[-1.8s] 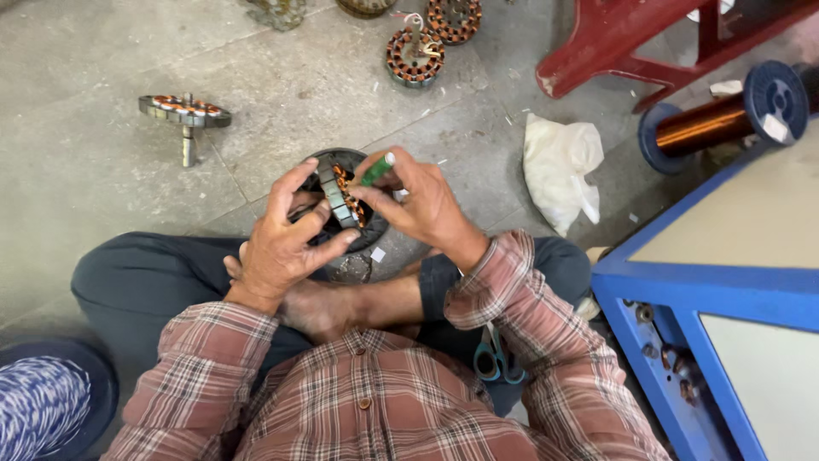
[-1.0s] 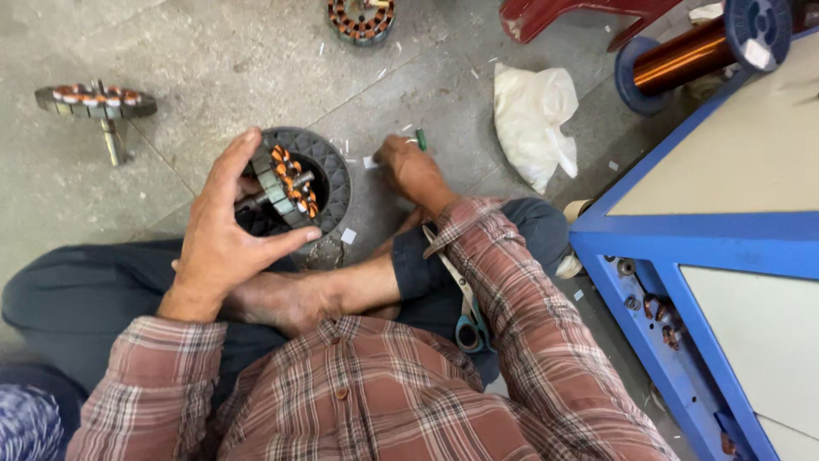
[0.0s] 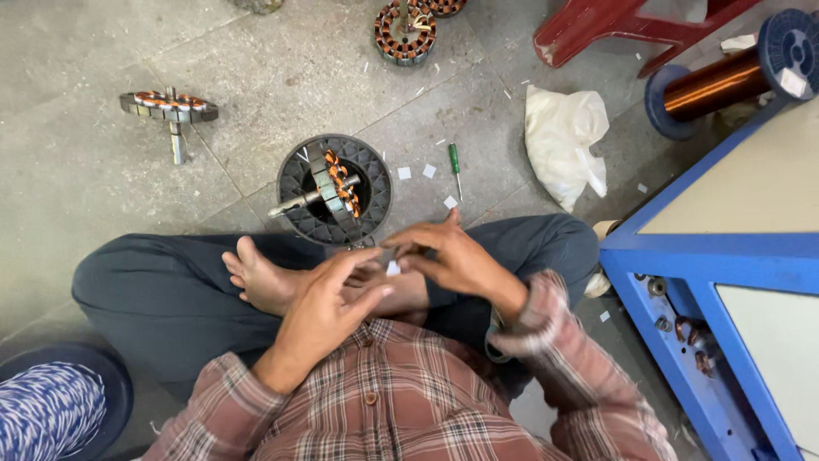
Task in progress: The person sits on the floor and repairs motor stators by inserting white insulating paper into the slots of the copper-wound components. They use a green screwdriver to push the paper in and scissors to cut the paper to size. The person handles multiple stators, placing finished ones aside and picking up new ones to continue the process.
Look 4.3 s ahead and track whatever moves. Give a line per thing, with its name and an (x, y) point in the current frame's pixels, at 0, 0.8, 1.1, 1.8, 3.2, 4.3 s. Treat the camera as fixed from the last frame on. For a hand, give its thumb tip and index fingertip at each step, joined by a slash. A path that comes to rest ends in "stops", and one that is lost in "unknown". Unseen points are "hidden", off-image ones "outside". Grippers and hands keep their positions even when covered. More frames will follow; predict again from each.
teal-handled scissors: (487, 305) (483, 298) (460, 300) (423, 307) (455, 300) (455, 300)
small white insulating paper piece: (393, 268) (388, 245) (401, 229) (407, 224) (411, 273) (405, 269)
left hand: (384, 291)/(376, 254) (385, 249)/(385, 230) (399, 230)/(399, 214) (405, 226)/(406, 208) (401, 279)/(407, 265) (399, 281)/(399, 261)
right hand: (404, 267)/(390, 247) (488, 335)/(495, 291) (454, 344)/(461, 276) (409, 352)/(422, 276) (421, 277)/(423, 270) (413, 273)/(411, 253)

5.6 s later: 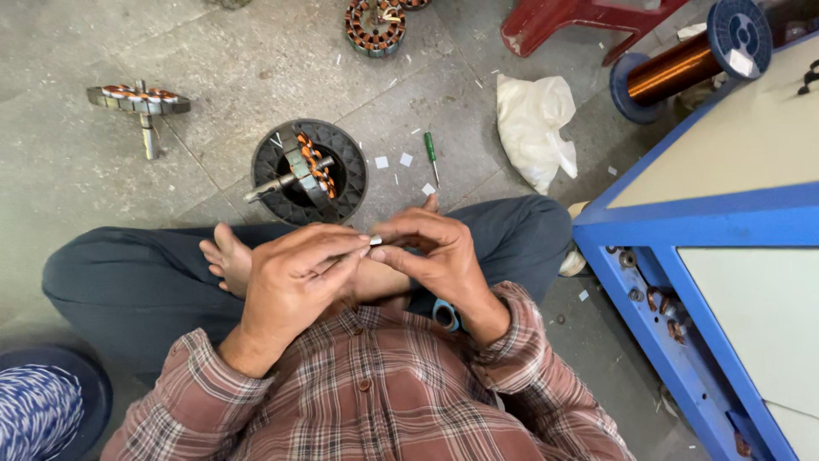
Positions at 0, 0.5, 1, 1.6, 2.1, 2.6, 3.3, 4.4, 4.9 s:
small white insulating paper piece: (375, 241) (333, 195) (319, 180) (322, 181) (321, 180) (320, 181) (318, 182) hidden hidden
copper-wound stator with shaft: (306, 172) (306, 172) (301, 174) (306, 175) (308, 174) (308, 172) (300, 172) (291, 174) (285, 181)
left hand: (357, 256)/(360, 237) (284, 193)/(285, 140) (297, 190)/(302, 150) (300, 194)/(305, 155) (306, 199)/(304, 152) (308, 201)/(304, 153) (304, 200)/(298, 149) (299, 200)/(294, 190) (303, 191)/(297, 181)
right hand: (380, 253)/(377, 235) (346, 203)/(336, 183) (327, 187)/(317, 168) (332, 186)/(322, 172) (332, 188)/(319, 169) (329, 192)/(318, 174) (329, 191)/(317, 172) (325, 192)/(322, 181) (319, 188)/(316, 160)

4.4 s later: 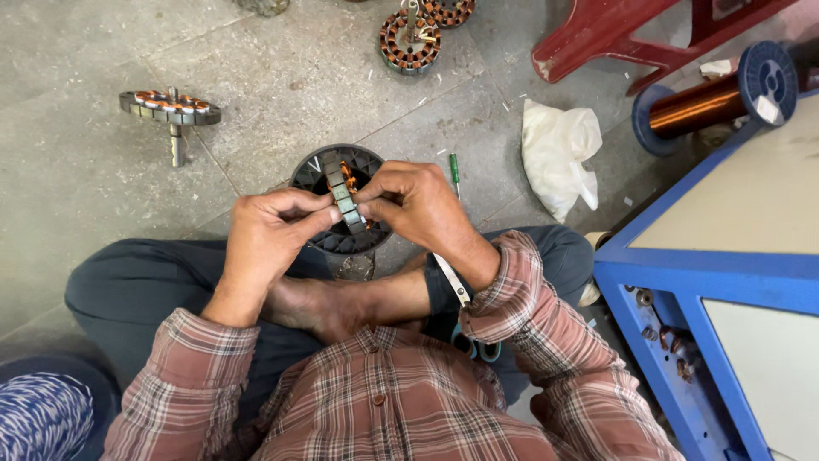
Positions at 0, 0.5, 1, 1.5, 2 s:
green screwdriver: (456, 177) (461, 178) (465, 179) (471, 170) (457, 216)
left hand: (332, 214)/(328, 203) (337, 205)/(331, 194) (315, 210)/(313, 167) (373, 252)/(347, 147) (348, 234)/(343, 163)
right hand: (362, 210)/(360, 198) (355, 204)/(353, 175) (466, 193)/(471, 179) (459, 191)/(468, 176) (429, 215)/(427, 209)

